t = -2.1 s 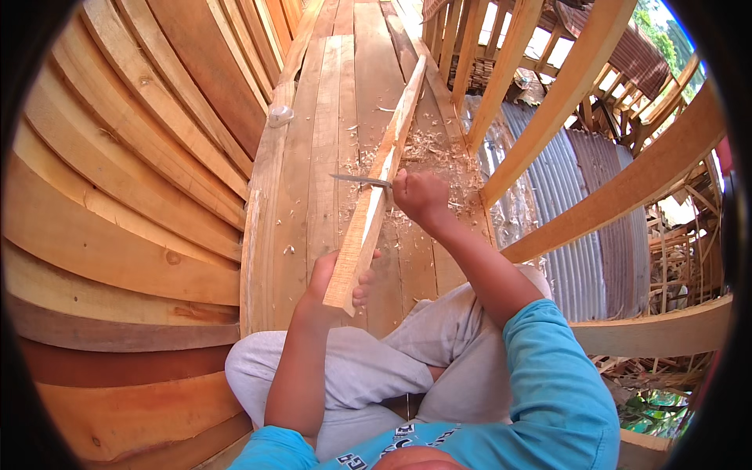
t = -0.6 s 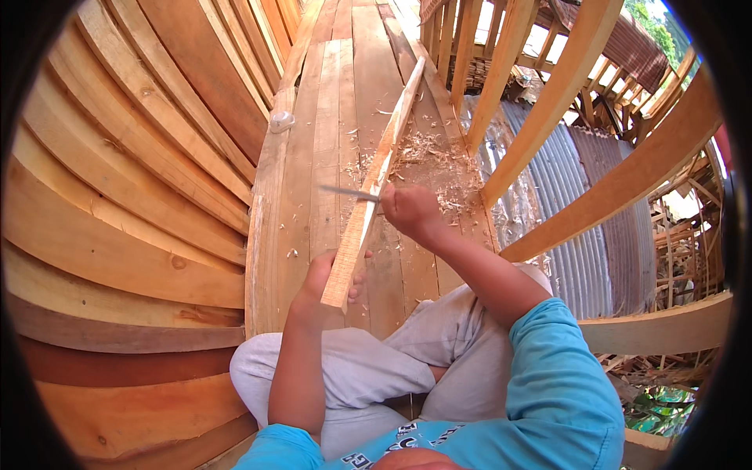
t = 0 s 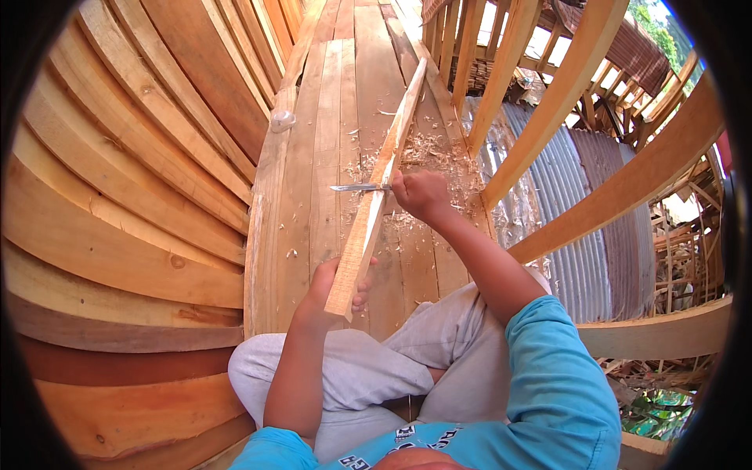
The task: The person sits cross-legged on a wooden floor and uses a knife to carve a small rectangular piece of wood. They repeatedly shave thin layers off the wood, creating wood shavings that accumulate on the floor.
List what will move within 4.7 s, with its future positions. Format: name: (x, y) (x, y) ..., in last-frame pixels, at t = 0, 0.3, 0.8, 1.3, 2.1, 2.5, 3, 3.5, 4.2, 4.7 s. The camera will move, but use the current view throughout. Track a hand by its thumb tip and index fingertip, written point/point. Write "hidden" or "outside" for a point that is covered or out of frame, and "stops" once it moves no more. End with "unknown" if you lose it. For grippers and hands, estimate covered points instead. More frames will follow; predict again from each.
carving knife: (378, 187) (389, 191) (385, 187) (383, 185) (389, 177) (387, 181) (396, 191) (388, 183) (394, 192) (389, 182)
right hand: (398, 174)/(412, 194) (394, 190)/(417, 211) (393, 194)/(403, 192) (393, 191)/(405, 182) (384, 189)/(405, 191) (389, 173)/(412, 202) (396, 184)/(422, 204) (386, 189)/(403, 208) (395, 187)/(417, 210) (389, 186)/(411, 211)

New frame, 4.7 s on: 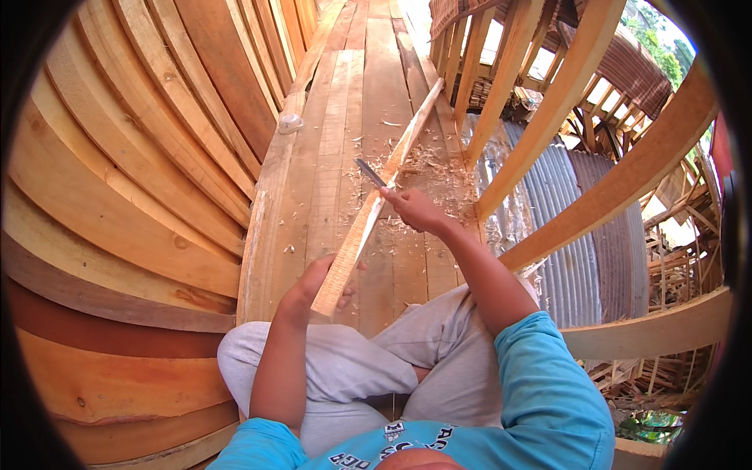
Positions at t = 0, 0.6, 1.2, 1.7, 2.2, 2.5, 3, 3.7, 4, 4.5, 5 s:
carving knife: (384, 187) (391, 190) (429, 174) (408, 249) (442, 243) (423, 221) (460, 254) (454, 253) (444, 257) (444, 252) (448, 251)
right hand: (384, 190)/(403, 216) (393, 186)/(411, 211) (434, 180)/(446, 189) (420, 255)/(420, 247) (439, 226)/(443, 225) (427, 229)/(431, 224) (457, 223)/(460, 222) (452, 224)/(455, 222) (447, 225)/(452, 223) (446, 226)/(449, 224) (453, 226)/(456, 223)

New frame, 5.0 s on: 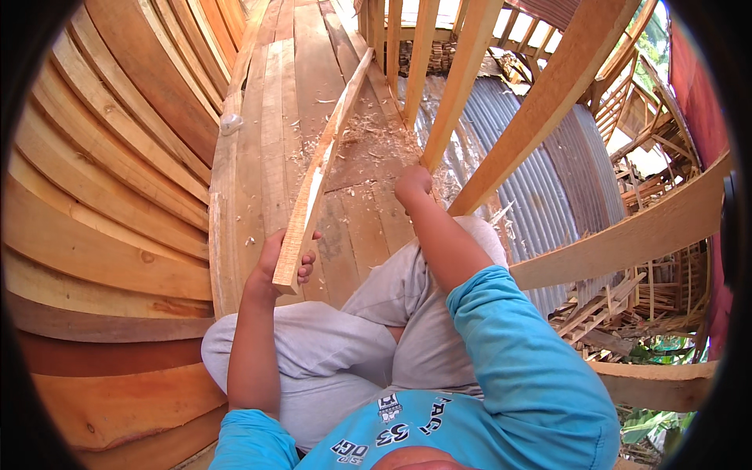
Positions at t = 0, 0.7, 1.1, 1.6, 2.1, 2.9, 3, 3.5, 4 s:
long wooden stick: (320, 166) (316, 166) (310, 167) (300, 179) (311, 181) (300, 184) (292, 187) (295, 196) (297, 196)
carving knife: (407, 209) (396, 154) (329, 159) (312, 184) (320, 172) (301, 184) (297, 196) (304, 201) (295, 208)
left hand: (294, 228)/(318, 235) (287, 224)/(314, 233) (278, 222)/(310, 229) (263, 230)/(304, 246) (281, 201)/(315, 226) (277, 208)/(308, 198) (267, 207)/(301, 200) (283, 209)/(315, 217) (285, 217)/(310, 226)
right hand: (406, 184)/(409, 181) (399, 174)/(405, 158) (342, 172)/(338, 158) (321, 196)/(336, 191) (303, 186)/(328, 199) (309, 182)/(320, 197) (311, 195)/(327, 202) (314, 186)/(328, 206) (307, 185)/(326, 208)

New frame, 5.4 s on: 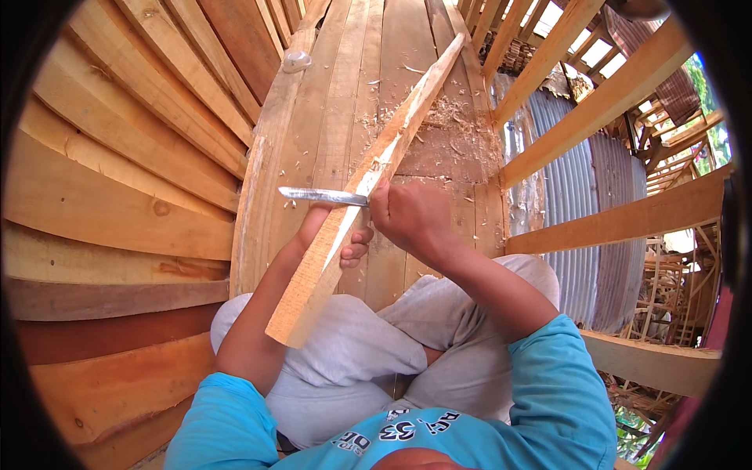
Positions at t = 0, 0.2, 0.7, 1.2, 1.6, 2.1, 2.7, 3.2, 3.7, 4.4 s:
long wooden stick: (369, 176) (370, 174) (372, 174) (373, 169) (375, 175) (376, 177) (386, 175) (370, 173) stops
carving knife: (353, 199) (363, 180) (360, 187) (377, 150) (381, 169) (385, 162) (442, 114) (400, 135) (387, 147) (560, 101)
left hand: (349, 196)/(376, 216) (350, 190)/(376, 211) (350, 196)/(373, 215) (353, 191)/(376, 210) (351, 196)/(374, 219) (352, 197)/(375, 218) (363, 209)/(381, 229) (347, 198)/(367, 217) stops
right hand: (391, 173)/(401, 202) (391, 172)/(404, 201) (387, 178)/(401, 203) (397, 142)/(417, 170) (386, 172)/(415, 196) (415, 147)/(420, 171) (452, 112)/(465, 143) (412, 136)/(416, 154) (388, 144)/(420, 173) (548, 104)/(558, 116)

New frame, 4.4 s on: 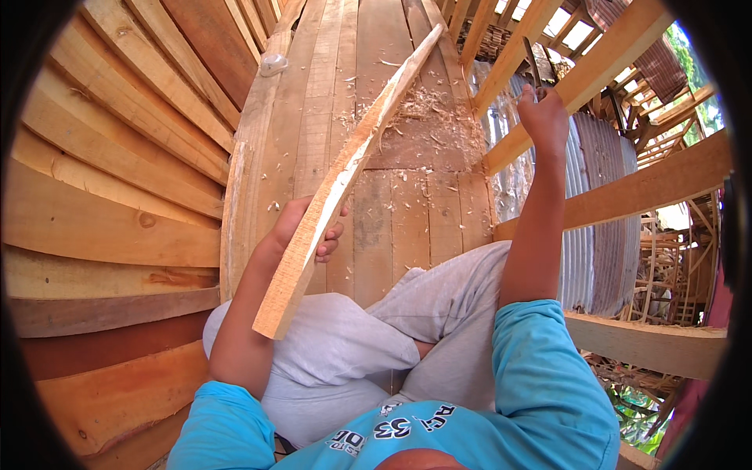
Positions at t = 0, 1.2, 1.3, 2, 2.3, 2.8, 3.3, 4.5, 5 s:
long wooden stick: (349, 164) (345, 169) (347, 167) (350, 165) (354, 164) (355, 159) (357, 160) (380, 122) (382, 124)
carving knife: (537, 82) (339, 183) (349, 171) (349, 163) (358, 155) (363, 150) (377, 120) (347, 176) (347, 191)
left hand: (326, 195)/(345, 212) (325, 191)/(348, 208) (326, 191)/(349, 208) (334, 186)/(356, 204) (333, 188)/(354, 208) (335, 180)/(355, 202) (338, 182)/(357, 205) (335, 224)/(325, 205) (342, 220)/(323, 221)
right hand: (525, 86)/(536, 97) (372, 159)/(384, 183) (374, 154)/(385, 178) (374, 152)/(386, 179) (397, 133)/(402, 155) (385, 142)/(392, 165) (371, 135)/(383, 171) (360, 187)/(362, 184) (355, 195)/(374, 195)

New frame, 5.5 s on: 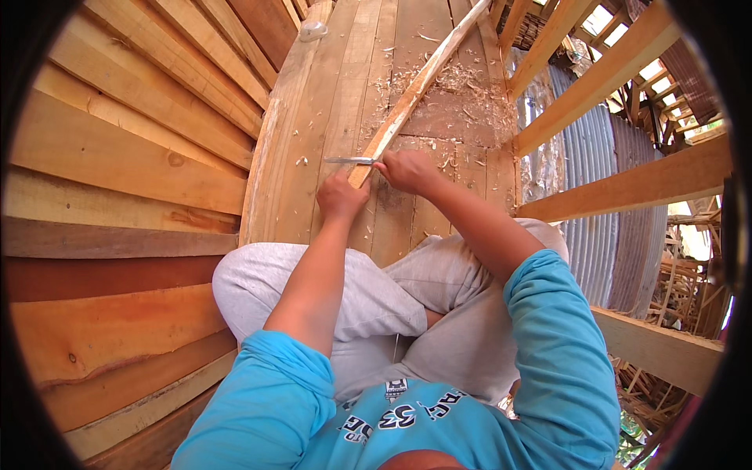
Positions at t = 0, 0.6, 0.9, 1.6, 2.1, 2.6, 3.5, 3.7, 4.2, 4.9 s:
carving knife: (368, 161) (375, 143) (369, 153) (388, 136) (383, 135) (372, 155) (398, 123) (395, 122) (392, 121) (383, 127)
right hand: (377, 164)/(393, 164) (378, 155)/(397, 160) (378, 158)/(394, 162) (394, 143)/(408, 149) (395, 140)/(408, 147) (384, 159)/(398, 160) (406, 128)/(417, 137) (399, 137)/(413, 143) (397, 136)/(414, 139) (390, 143)/(408, 145)

